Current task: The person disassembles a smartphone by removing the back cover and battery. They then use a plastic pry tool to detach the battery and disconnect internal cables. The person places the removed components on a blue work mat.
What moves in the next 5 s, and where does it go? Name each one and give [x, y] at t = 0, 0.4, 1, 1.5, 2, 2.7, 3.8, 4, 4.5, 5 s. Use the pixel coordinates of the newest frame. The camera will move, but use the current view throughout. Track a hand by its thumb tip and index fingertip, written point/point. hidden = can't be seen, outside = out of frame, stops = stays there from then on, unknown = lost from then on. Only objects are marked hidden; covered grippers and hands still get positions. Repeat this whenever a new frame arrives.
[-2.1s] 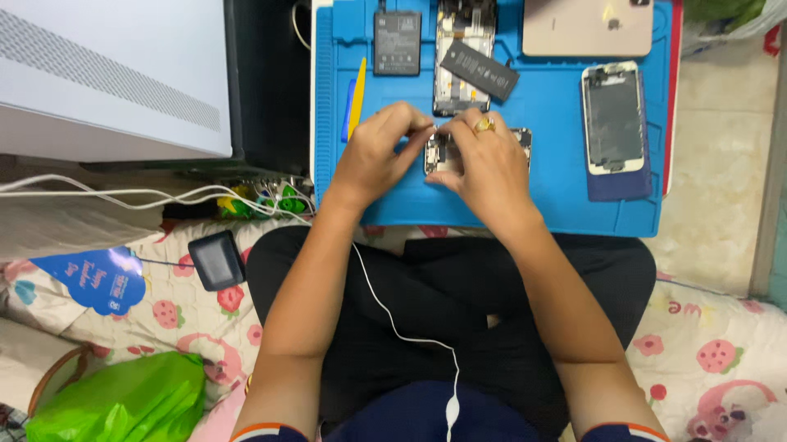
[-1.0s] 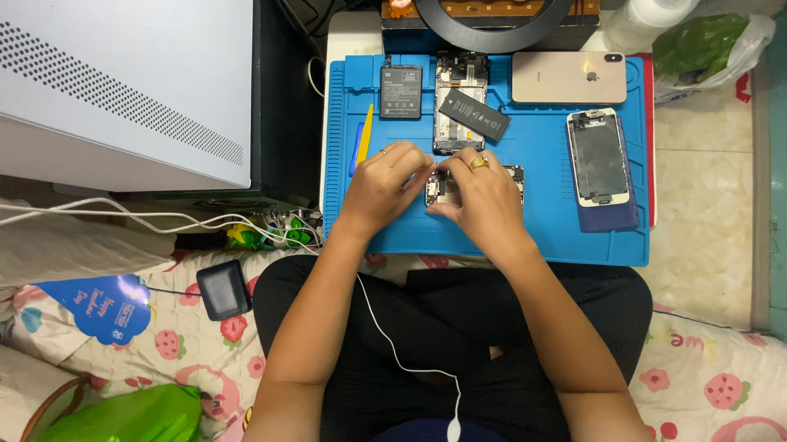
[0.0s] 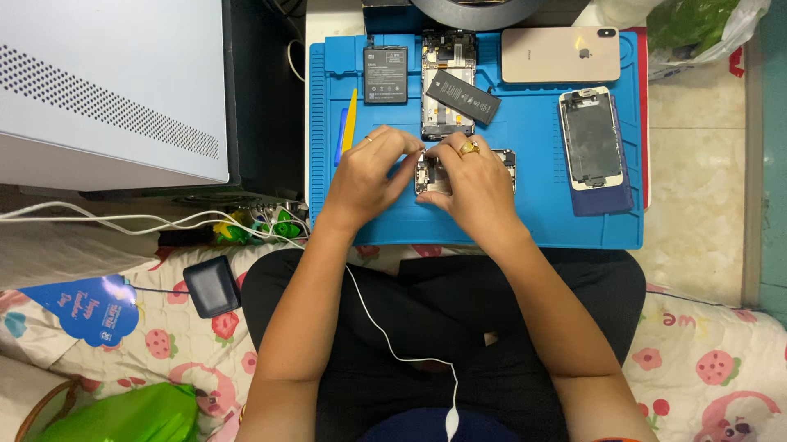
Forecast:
opened phone chassis with empty silver battery bay: [465, 173] [465, 174] [466, 174] [465, 174] [464, 173] [465, 173] [465, 174] [465, 174] [455, 176] [435, 178]
left hand: [421, 151]/[415, 158] [422, 153]/[412, 158] [418, 151]/[407, 158] [421, 150]/[413, 158] [418, 149]/[410, 156] [420, 148]/[412, 156] [421, 149]/[415, 153] [421, 149]/[415, 151] [411, 146]/[407, 142] [423, 147]/[422, 140]
right hand: [422, 199]/[433, 160] [423, 198]/[433, 160] [423, 198]/[434, 159] [425, 200]/[433, 160] [423, 199]/[433, 160] [425, 199]/[433, 159] [447, 206]/[440, 158] [481, 200]/[475, 154] [474, 204]/[482, 156] [450, 206]/[461, 162]

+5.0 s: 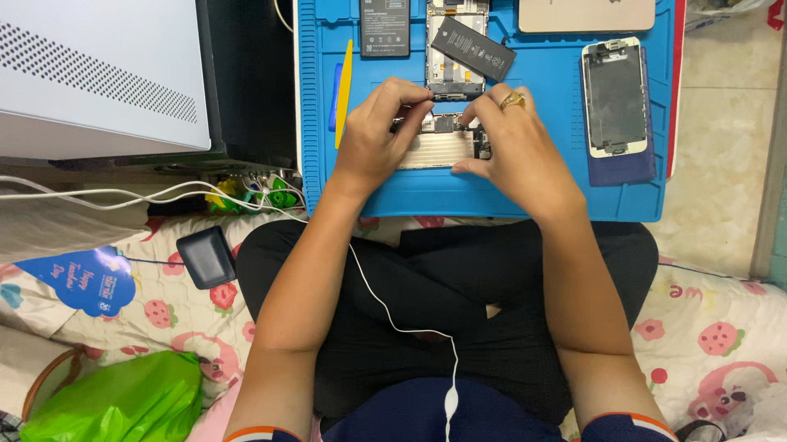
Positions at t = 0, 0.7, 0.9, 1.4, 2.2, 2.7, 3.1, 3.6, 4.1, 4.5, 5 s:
right hand: [455, 172]/[470, 122] [456, 168]/[466, 125] [456, 168]/[466, 125] [457, 168]/[465, 125] [455, 170]/[465, 128] [453, 169]/[465, 128] [453, 169]/[464, 127] [461, 130]/[464, 119] stops

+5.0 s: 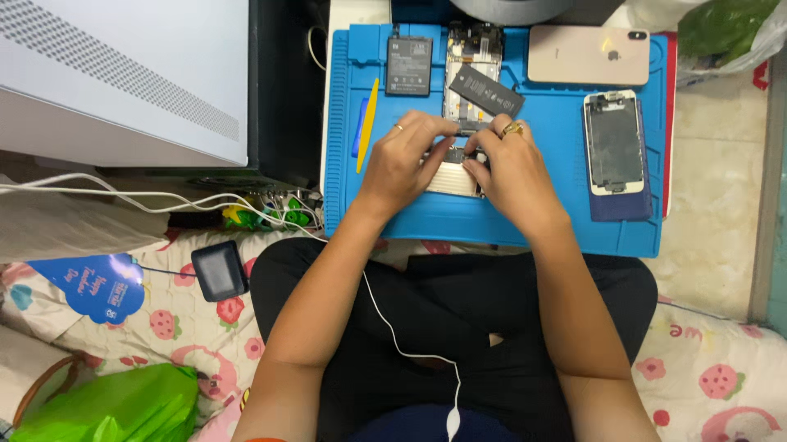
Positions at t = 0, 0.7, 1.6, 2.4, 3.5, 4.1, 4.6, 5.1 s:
right hand: [471, 164]/[474, 155] [471, 163]/[475, 157] [474, 159]/[475, 155] [471, 159]/[476, 157] [479, 151]/[478, 150] [476, 143]/[485, 146] [477, 146]/[485, 148] [477, 154]/[479, 146]

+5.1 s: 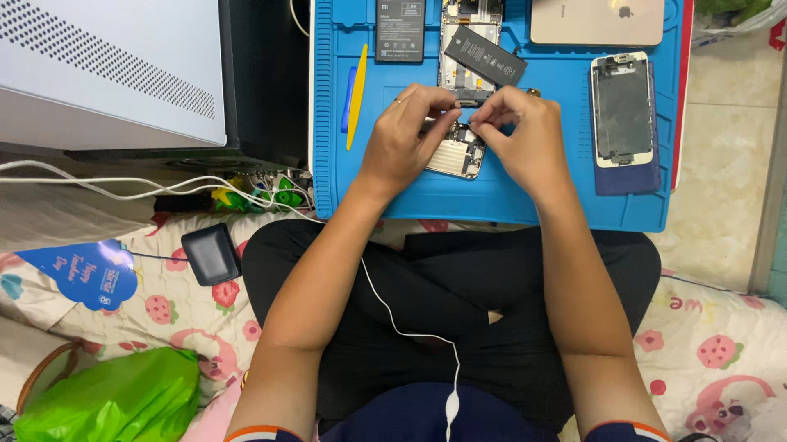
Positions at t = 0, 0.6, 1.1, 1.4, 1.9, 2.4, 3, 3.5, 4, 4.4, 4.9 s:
left hand: [458, 110]/[454, 104] [460, 107]/[460, 106] [458, 106]/[459, 106] [463, 111]/[467, 107] [465, 110]/[471, 103] [464, 108]/[466, 102] [465, 108]/[465, 105] [463, 114]/[463, 111] [468, 119]/[469, 111] [471, 123]/[478, 117] [466, 121]/[469, 114]
right hand: [475, 126]/[477, 117] [475, 128]/[476, 120] [469, 121]/[476, 116] [474, 117]/[478, 115] [476, 119]/[479, 115] [476, 119]/[477, 115] [477, 118]/[478, 115] [475, 118]/[478, 116] [473, 118]/[478, 116] [475, 117]/[481, 117] [468, 153]/[482, 125]

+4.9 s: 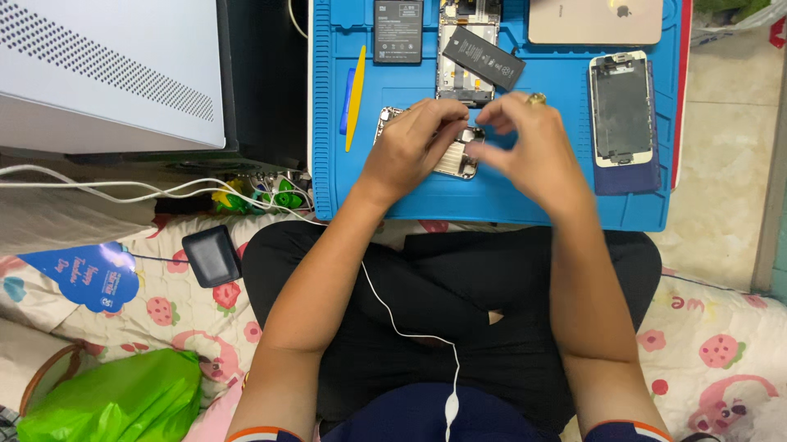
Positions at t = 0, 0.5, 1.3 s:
right hand: [468, 153]/[482, 125] [462, 183]/[476, 124] [468, 185]/[478, 124]

